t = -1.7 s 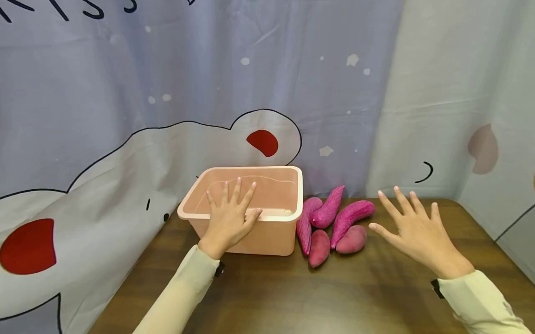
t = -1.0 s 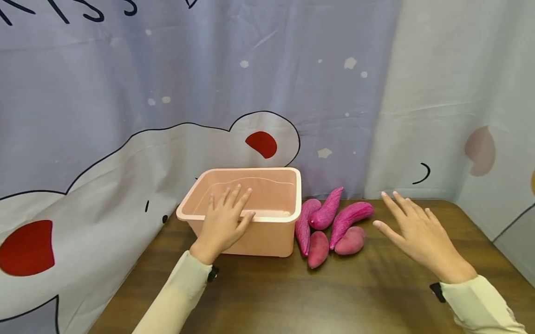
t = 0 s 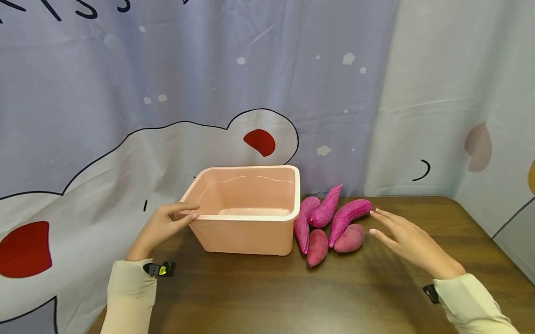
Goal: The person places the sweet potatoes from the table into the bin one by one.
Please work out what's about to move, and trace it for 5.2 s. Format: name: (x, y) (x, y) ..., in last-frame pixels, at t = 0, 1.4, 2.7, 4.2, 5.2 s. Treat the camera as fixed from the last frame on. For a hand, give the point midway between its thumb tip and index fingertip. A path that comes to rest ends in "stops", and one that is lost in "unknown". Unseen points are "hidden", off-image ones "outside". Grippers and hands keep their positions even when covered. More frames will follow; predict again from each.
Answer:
short oval reddish sweet potato: (349, 238) (349, 238) (347, 240) (346, 231) (335, 212)
right hand: (367, 221) (349, 237) (349, 239) (346, 231) (337, 211)

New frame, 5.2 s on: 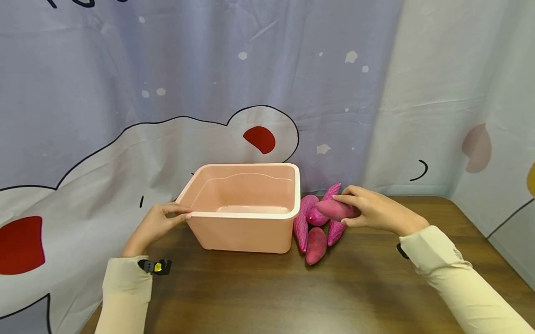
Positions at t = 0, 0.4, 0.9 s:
short oval reddish sweet potato: (337, 211) (327, 200) (305, 191)
right hand: (337, 210) (327, 201) (306, 192)

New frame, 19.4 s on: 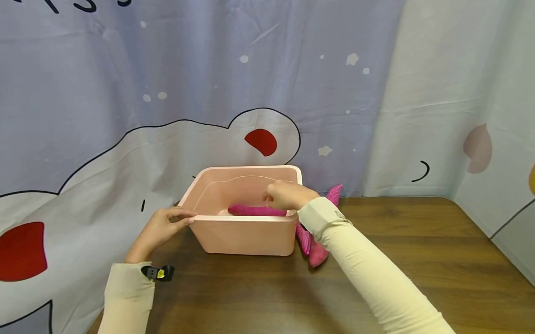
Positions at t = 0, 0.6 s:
right hand: (266, 202) (274, 193)

